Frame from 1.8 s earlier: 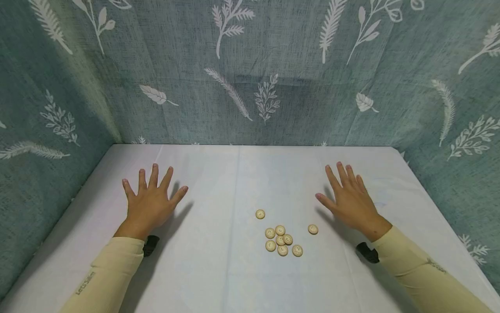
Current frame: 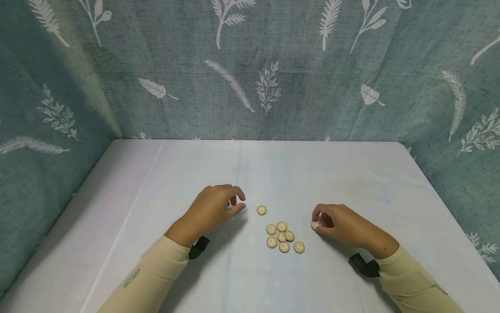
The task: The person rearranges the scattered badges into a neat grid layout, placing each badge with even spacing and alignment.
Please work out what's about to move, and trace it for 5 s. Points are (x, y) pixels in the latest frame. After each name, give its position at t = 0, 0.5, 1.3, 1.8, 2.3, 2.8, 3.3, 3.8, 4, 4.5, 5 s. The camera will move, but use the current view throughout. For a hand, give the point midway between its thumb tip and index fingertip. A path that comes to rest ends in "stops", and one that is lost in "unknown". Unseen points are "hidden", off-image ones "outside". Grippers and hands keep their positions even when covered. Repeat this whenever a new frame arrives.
round cream badge: (262, 210) (262, 210) (261, 210) (262, 211) (261, 209) (259, 205) (257, 203) stops
left hand: (237, 203) (251, 208) (255, 210) (255, 212) (254, 209) (253, 207) (252, 204) (252, 202) (252, 202) (262, 215) (265, 225)

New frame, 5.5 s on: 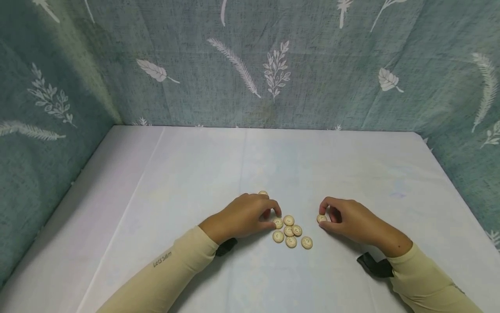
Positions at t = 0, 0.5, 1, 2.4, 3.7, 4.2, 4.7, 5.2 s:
round cream badge: (278, 223) (278, 224) (278, 224) (277, 224) (272, 219) (268, 205) (256, 195) (252, 194)
left hand: (270, 221) (270, 223) (272, 224) (270, 225) (266, 221) (261, 207) (251, 197) (246, 196)

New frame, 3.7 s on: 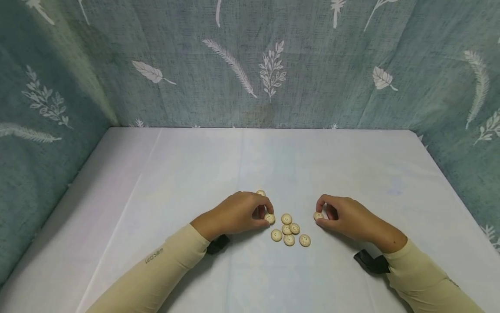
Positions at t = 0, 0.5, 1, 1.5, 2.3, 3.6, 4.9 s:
round cream badge: (270, 218) (266, 205) (253, 195) (249, 194) stops
left hand: (264, 220) (258, 206) (248, 197) (243, 196) (243, 196) (245, 195) (266, 224)

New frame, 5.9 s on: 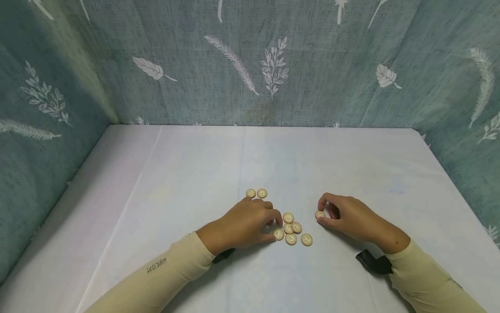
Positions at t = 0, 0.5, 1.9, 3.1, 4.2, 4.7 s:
round cream badge: (279, 234) (279, 234) (264, 202) (248, 186) (262, 174) (264, 177)
left hand: (270, 234) (272, 236) (256, 203) (242, 186) (257, 176) (258, 178)
right hand: (312, 216) (312, 216) (312, 216) (311, 216) (321, 197) unknown

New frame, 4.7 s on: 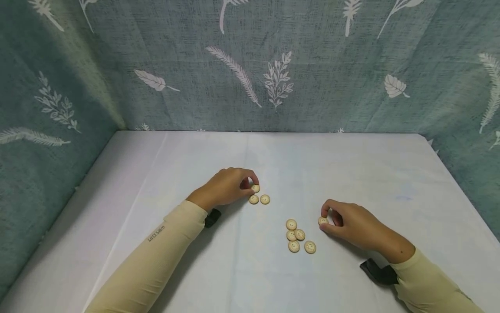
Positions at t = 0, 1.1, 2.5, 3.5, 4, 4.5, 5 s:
left hand: (249, 189) (278, 212) (282, 225) stops

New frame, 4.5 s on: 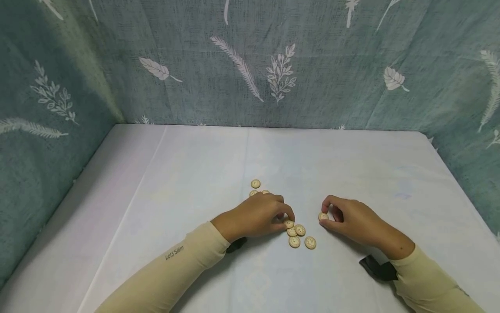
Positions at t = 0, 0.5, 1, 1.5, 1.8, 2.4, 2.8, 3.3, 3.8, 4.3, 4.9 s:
round cream badge: (289, 223) (288, 224) (287, 212) (274, 191) (271, 185) stops
left hand: (282, 224) (282, 224) (281, 212) (268, 191) (265, 185) (263, 181) (263, 184) (263, 184) (262, 183) (262, 178) (271, 186)

